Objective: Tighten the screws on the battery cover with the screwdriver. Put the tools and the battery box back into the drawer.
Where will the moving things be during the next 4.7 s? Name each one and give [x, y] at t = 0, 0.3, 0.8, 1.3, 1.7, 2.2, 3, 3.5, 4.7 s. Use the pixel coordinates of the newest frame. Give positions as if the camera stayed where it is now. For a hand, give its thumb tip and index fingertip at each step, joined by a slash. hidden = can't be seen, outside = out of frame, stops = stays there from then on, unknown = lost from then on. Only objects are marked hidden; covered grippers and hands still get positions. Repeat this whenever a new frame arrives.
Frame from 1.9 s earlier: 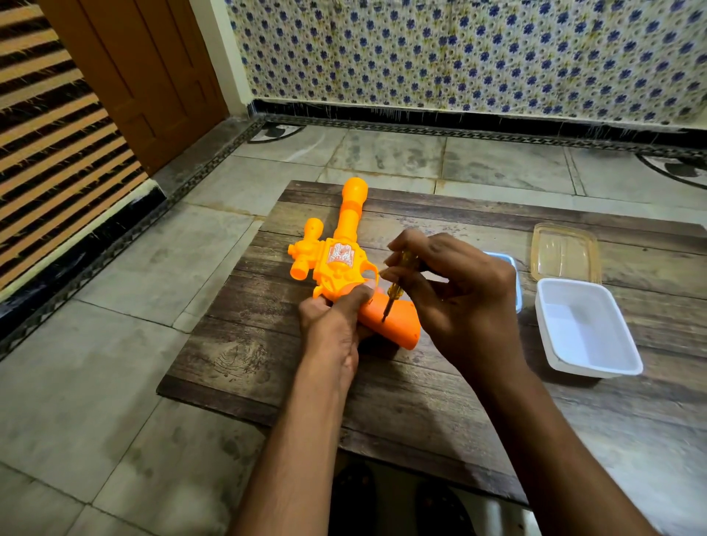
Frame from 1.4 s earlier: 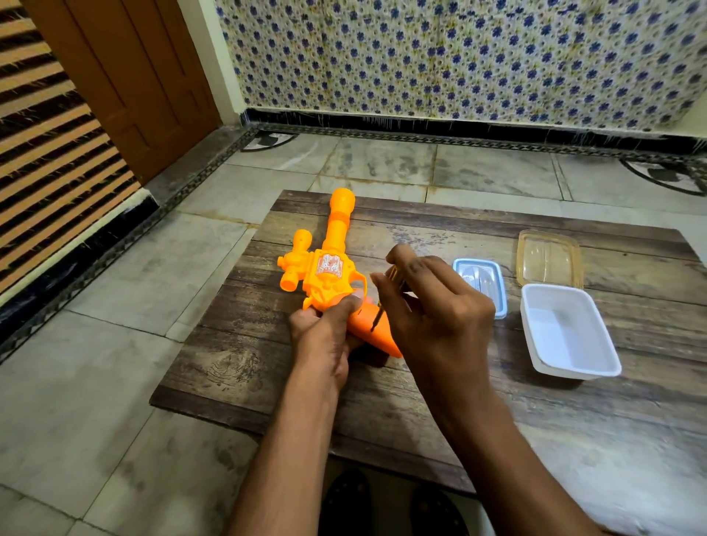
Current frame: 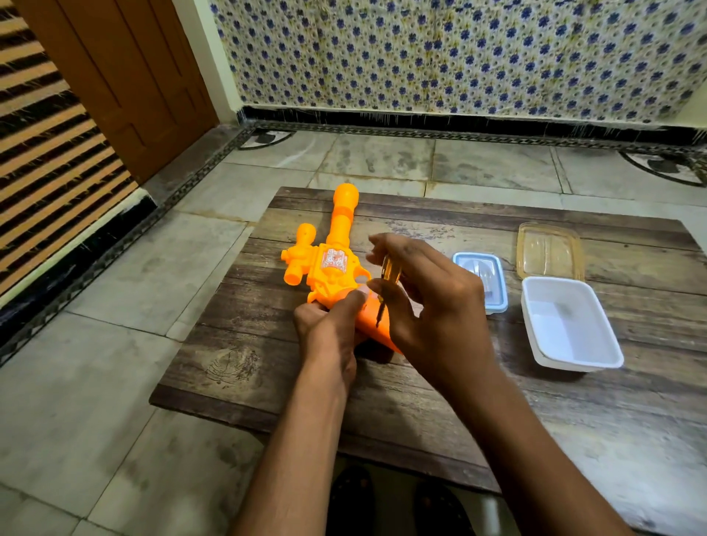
orange toy gun: [336, 267] [341, 269] [344, 270] [342, 269] [341, 272] [342, 272] [338, 268] [327, 274] [323, 281]
yellow screwdriver: [387, 286] [388, 291] [391, 295] [401, 288] [395, 297] [391, 303] [404, 297] [401, 252] [398, 285]
left hand: [365, 294]/[358, 287] [370, 299]/[365, 289] [370, 300]/[363, 297] [374, 292]/[362, 291] [379, 293]/[365, 292] [371, 301]/[362, 294] [371, 288]/[356, 282] [358, 285]/[342, 293] [369, 288]/[360, 303]
right hand: [382, 279]/[378, 243] [392, 278]/[377, 253] [392, 283]/[386, 248] [400, 284]/[395, 253] [395, 283]/[381, 268] [401, 289]/[384, 263] [412, 282]/[417, 258] [407, 280]/[391, 265] [458, 280]/[461, 275]

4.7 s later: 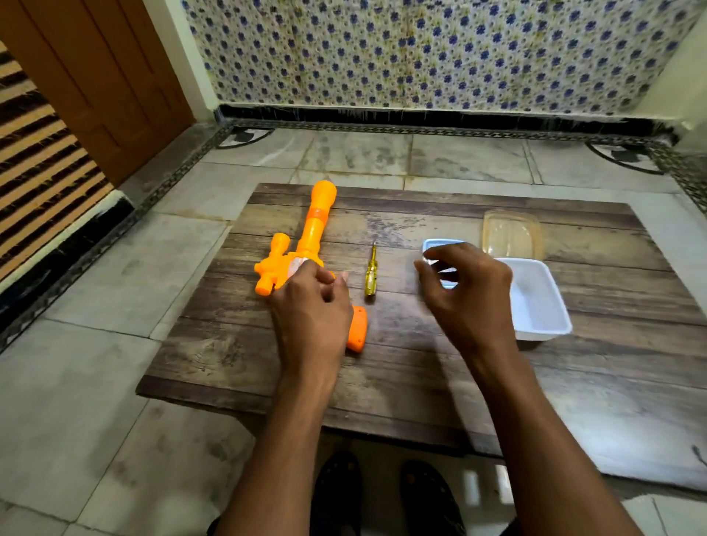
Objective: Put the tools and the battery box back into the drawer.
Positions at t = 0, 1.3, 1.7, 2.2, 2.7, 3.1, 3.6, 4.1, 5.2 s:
white plastic container: [534, 298] [534, 298] [534, 298] [534, 298] [534, 298] [533, 310] [523, 312] stops
clear yellow-rimmed lid: [513, 235] [532, 207] [530, 238] [530, 278] [553, 295] [542, 291] [529, 301] stops
left hand: [341, 272]/[333, 286] [484, 192]/[497, 196] [469, 232]/[483, 207] [489, 254]/[496, 243] [534, 340]/[534, 281] [548, 336]/[526, 276] [534, 340]/[522, 285] [524, 301]/[508, 269] [512, 302]/[507, 263]
right hand: [422, 261]/[425, 257] [577, 307]/[579, 294] [583, 310]/[587, 304] [558, 263]/[552, 274] [576, 262]/[596, 264] [571, 271]/[581, 253] [554, 287]/[557, 274] [544, 304]/[545, 283] [547, 313]/[545, 267]

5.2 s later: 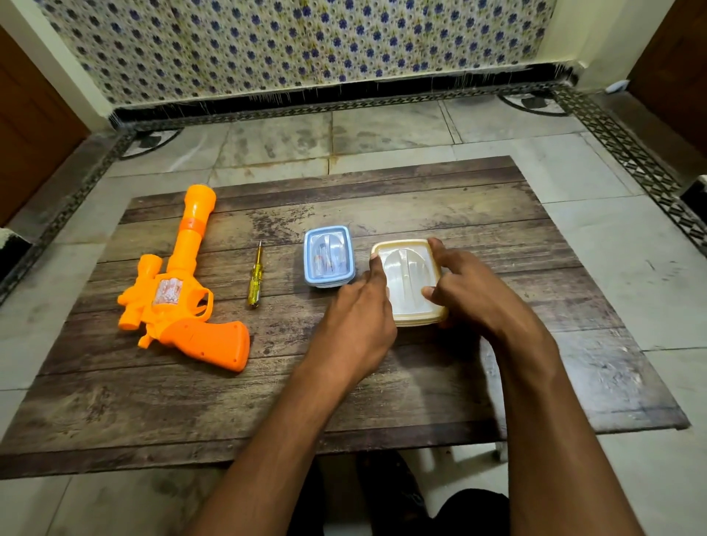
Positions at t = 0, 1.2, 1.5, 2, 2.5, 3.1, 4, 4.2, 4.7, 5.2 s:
yellow screwdriver: [256, 277] [256, 277] [256, 277] [256, 277] [269, 250] hidden hidden hidden hidden hidden
white plastic container: [409, 287] [388, 300] [386, 282] [392, 286] [395, 279] [323, 259] [208, 194] [87, 38] hidden hidden
clear yellow-rimmed lid: [408, 280] [393, 292] [393, 276] [398, 281] [401, 273] [335, 253] [227, 210] [134, 94] hidden hidden
small blue battery box: [329, 256] [329, 256] [329, 256] [329, 256] [329, 256] [316, 228] [301, 194] [225, 51] hidden hidden
left hand: [385, 286]/[379, 245] [347, 227]/[364, 275] [361, 239]/[372, 276] [296, 242]/[299, 257] [257, 280]/[250, 264] [309, 231]/[300, 242] [196, 186]/[181, 225] [89, 67]/[66, 103] unknown
right hand: [427, 288]/[425, 239] [416, 221]/[425, 281] [427, 223]/[416, 278] [427, 237]/[424, 260] [427, 240]/[425, 263] [361, 214]/[357, 245] [331, 190]/[335, 196] [276, 64]/[276, 67] unknown

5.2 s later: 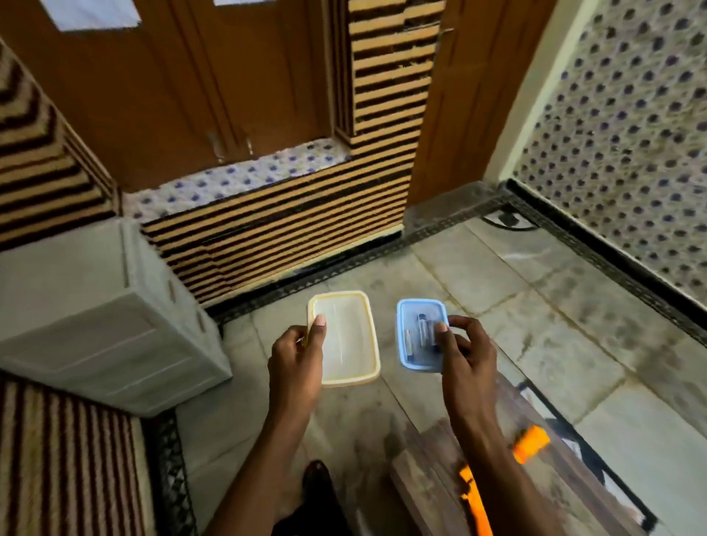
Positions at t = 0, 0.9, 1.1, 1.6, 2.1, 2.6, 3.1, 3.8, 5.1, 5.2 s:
yellow screwdriver: hidden hidden hidden hidden hidden [56, 298] [76, 288] stops
white plastic container: [344, 339] [146, 217] [119, 226] [70, 245] [70, 258] stops
clear yellow-rimmed lid: [344, 337] [145, 216] [118, 226] [69, 245] [68, 258] stops
small blue battery box: [422, 334] [186, 176] [148, 180] [89, 206] [71, 234] stops
white drawer flap with orange handle: [166, 293] [166, 293] [166, 293] [166, 293] [166, 293] [166, 293] [166, 293] [166, 293] [134, 218] [130, 218]
left hand: [317, 316]/[323, 337] [119, 212]/[128, 222] [91, 227]/[111, 239] [45, 248]/[70, 256] [52, 263]/[69, 273] [75, 285]/[72, 289] [82, 280]/[79, 284] [116, 273]/[101, 281] [126, 279]/[104, 281] [126, 279]/[104, 280]
right hand: [442, 324]/[436, 327] [194, 164]/[191, 166] [153, 167]/[150, 168] [87, 196]/[90, 196] [71, 226]/[72, 225] [67, 231]/[70, 229] [98, 219]/[90, 215] [179, 269]/[167, 274] [158, 241]/[159, 242] [142, 239]/[146, 240]

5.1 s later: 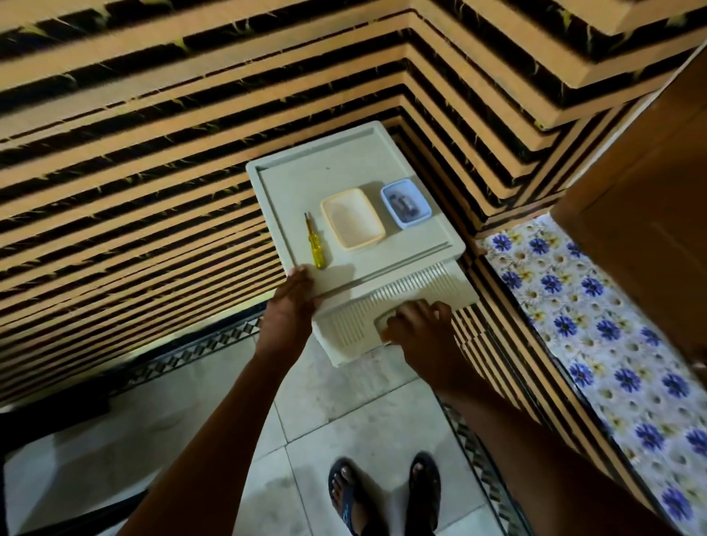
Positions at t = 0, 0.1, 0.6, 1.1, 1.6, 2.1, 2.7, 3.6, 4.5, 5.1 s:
yellow screwdriver: [315, 243] [315, 243] [315, 243] [315, 243] [315, 243] [315, 243] [315, 243] [315, 243] [317, 240] [364, 365]
white plastic container: [352, 220] [352, 220] [352, 220] [354, 220] [367, 235] [415, 348] [377, 314] hidden hidden hidden
clear yellow-rimmed lid: [352, 218] [352, 218] [352, 218] [354, 218] [367, 233] [415, 346] [377, 312] hidden hidden hidden
small blue battery box: [405, 203] [405, 203] [405, 203] [405, 202] [428, 227] [470, 326] [410, 297] hidden hidden hidden
white drawer flap with orange handle: [394, 309] [388, 305] [385, 298] stops
left hand: [315, 304]/[311, 276] [315, 303]/[311, 275] [315, 301]/[310, 271] [343, 232]/[332, 217] [356, 246]/[346, 242] [402, 362]/[391, 354] [373, 324]/[367, 318] [376, 324]/[370, 320] [313, 255]/[308, 248] [370, 375]/[365, 365]
right hand: [401, 326]/[397, 328] [396, 304]/[395, 310] [376, 298]/[394, 294] [416, 202]/[423, 210] [447, 237]/[445, 236] [489, 336]/[490, 335] [419, 299]/[421, 300] [427, 309]/[430, 301] [399, 259]/[393, 253] [397, 268]/[393, 253]

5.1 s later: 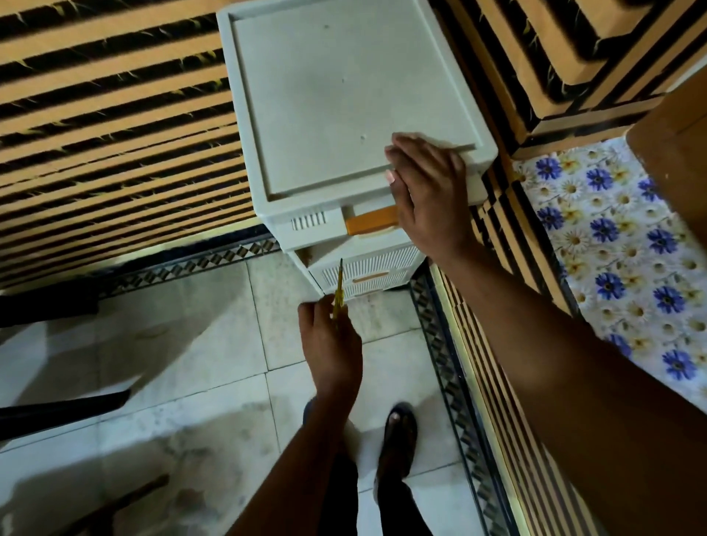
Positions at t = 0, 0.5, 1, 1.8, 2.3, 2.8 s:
white drawer flap with orange handle: [373, 212] [373, 212] [373, 212] [384, 220] [405, 273] [385, 227]
left hand: [341, 307]/[337, 295] [332, 237]/[333, 236] [334, 238]/[331, 233] [316, 212]/[324, 179] [318, 200]/[331, 169] [311, 205]/[324, 175]
right hand: [394, 167]/[392, 147] [396, 167]/[393, 146] [395, 169]/[393, 147] [386, 227]/[390, 219] [413, 338]/[421, 335] [381, 298]/[383, 258]

